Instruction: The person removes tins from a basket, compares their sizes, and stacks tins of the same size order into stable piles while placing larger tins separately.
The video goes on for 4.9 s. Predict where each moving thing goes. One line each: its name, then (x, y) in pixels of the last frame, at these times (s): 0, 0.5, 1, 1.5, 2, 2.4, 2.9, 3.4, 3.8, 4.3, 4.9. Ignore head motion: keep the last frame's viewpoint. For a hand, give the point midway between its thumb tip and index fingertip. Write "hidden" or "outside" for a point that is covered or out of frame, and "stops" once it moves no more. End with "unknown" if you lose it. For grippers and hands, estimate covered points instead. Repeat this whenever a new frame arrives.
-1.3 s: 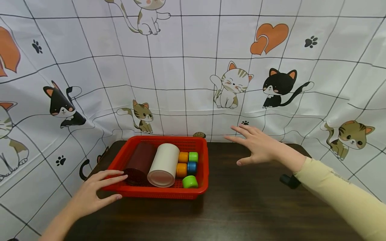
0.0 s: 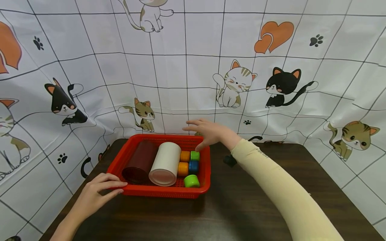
small orange tin: (185, 156) (185, 156) (185, 156) (185, 156) (184, 157) (184, 158) (185, 156) (186, 148) (190, 139) (203, 133) (216, 139)
right hand: (187, 139) (179, 140) (179, 146) (181, 151) (181, 155) (181, 157) (182, 154) (182, 147) (187, 137) (201, 131) (213, 138)

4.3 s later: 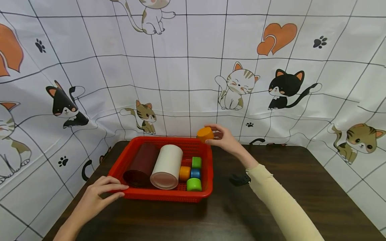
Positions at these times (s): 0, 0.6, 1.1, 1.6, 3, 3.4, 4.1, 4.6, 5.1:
small orange tin: (205, 135) (218, 141) (222, 147) (226, 155) (227, 166) stops
right hand: (203, 133) (215, 140) (219, 147) (222, 154) (225, 165) stops

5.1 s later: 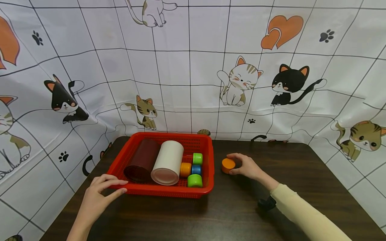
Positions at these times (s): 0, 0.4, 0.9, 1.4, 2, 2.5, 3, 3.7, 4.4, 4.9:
small green tin: (197, 158) (197, 158) (197, 158) (197, 158) (197, 158) (197, 158) (197, 158) (194, 157) (192, 156) (189, 154)
right hand: (225, 163) (224, 151) (213, 136) (196, 132) (188, 139) (186, 152) (191, 156) (189, 158) (187, 155) (185, 153)

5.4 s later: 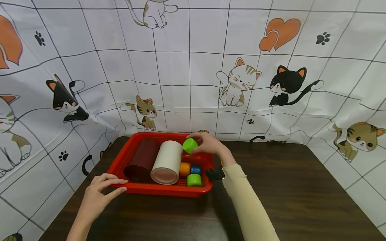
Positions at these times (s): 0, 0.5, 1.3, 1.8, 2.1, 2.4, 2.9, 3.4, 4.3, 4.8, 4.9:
small green tin: (190, 145) (207, 138) (227, 151) (228, 157) (229, 159) stops
right hand: (186, 145) (204, 138) (224, 150) (225, 156) (226, 157) (226, 157) (227, 157) (227, 157) (219, 143) (200, 137) (196, 139)

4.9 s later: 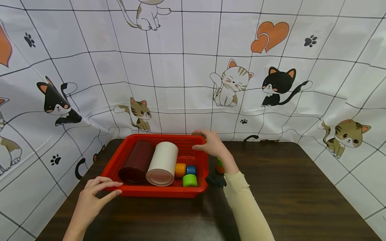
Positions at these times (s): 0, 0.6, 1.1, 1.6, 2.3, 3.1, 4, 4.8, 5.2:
small orange tin: (180, 170) (180, 170) (180, 170) (180, 170) (182, 168) (183, 156) (203, 136) (222, 143) (224, 147)
right hand: (191, 140) (177, 153) (177, 163) (178, 167) (178, 166) (179, 154) (201, 135) (219, 142) (222, 145)

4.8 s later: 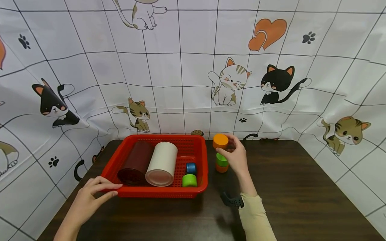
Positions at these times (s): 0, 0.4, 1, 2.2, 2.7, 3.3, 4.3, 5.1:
small orange tin: (221, 142) (223, 147) (224, 150) (224, 151) (224, 151) (224, 151) (224, 152) (221, 156)
right hand: (218, 141) (221, 145) (223, 149) (223, 149) (223, 150) (223, 150) (223, 150) (208, 135)

